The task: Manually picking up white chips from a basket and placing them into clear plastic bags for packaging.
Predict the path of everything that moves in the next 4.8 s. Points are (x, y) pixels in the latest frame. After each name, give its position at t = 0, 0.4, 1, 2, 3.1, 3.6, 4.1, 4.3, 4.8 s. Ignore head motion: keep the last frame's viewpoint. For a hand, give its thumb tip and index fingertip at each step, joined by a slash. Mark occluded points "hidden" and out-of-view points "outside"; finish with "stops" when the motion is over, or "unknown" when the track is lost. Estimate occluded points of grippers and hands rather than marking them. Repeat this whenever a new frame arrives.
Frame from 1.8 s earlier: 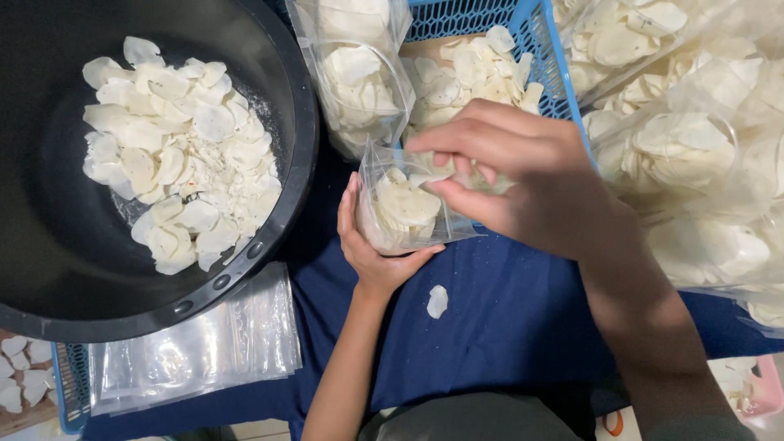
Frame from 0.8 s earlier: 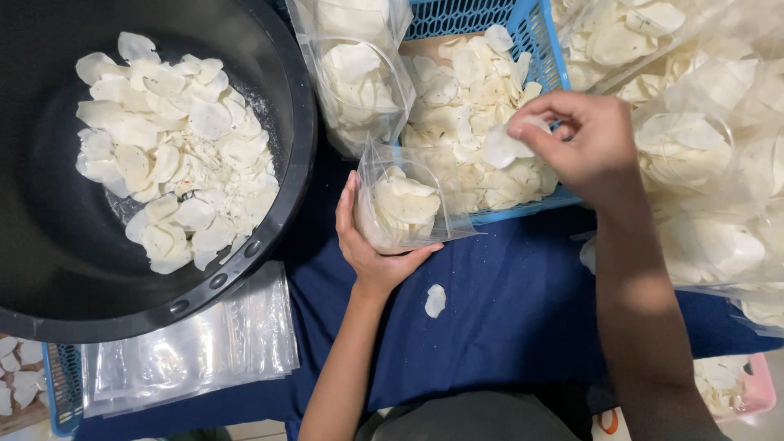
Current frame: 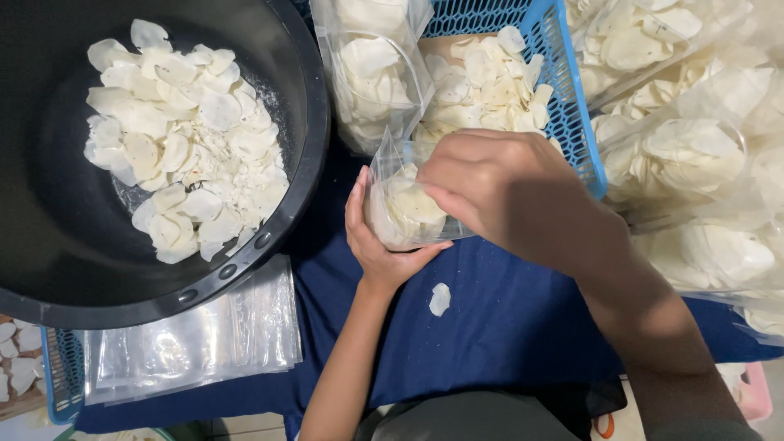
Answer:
large translucent white chip: hidden hidden hidden hidden (518, 180) (535, 127) (415, 188) stops
right hand: (437, 188)/(432, 179) (450, 203)/(439, 188) (459, 178)/(453, 177) (534, 171)/(539, 172) (517, 194)/(512, 171) (537, 144)/(544, 127) (558, 116)/(543, 103) (528, 169)/(534, 131) (452, 159)/(453, 110)

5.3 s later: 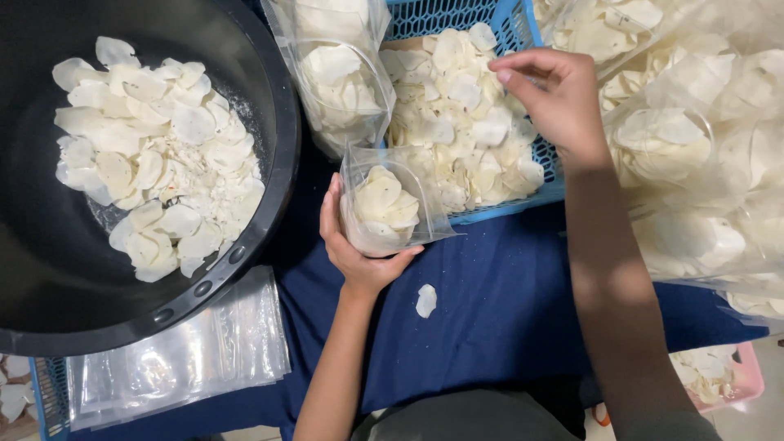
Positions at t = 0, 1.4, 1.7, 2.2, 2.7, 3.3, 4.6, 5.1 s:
round speckled white chip: hidden (431, 165) (392, 190) (392, 190) (392, 190) hidden hidden hidden
small white chip: hidden hidden hidden (469, 86) (425, 165) (396, 199) hidden hidden
right hand: (500, 82)/(496, 65) (441, 155)/(436, 166) (502, 68)/(497, 71) (480, 100)/(469, 88) (426, 188)/(402, 163) (448, 161)/(425, 167) (496, 85)/(486, 73) (499, 101)/(490, 83)

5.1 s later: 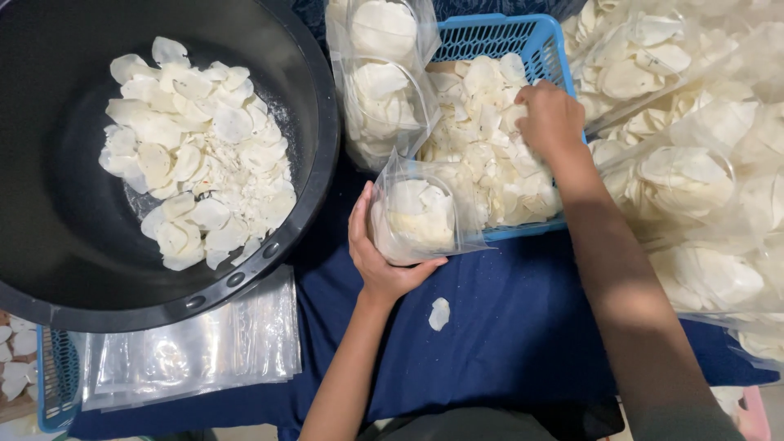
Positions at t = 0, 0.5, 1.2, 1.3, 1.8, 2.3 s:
large oval white chip: hidden (471, 170) (415, 201) (415, 201) hidden hidden
oval white chip: hidden hidden (494, 126) (499, 112) (418, 196) (423, 235)
right hand: (526, 122)/(519, 105) (492, 155)/(476, 125) (507, 123)/(501, 102) (514, 113)/(510, 95) (444, 191)/(433, 188) (420, 232)/(432, 240)

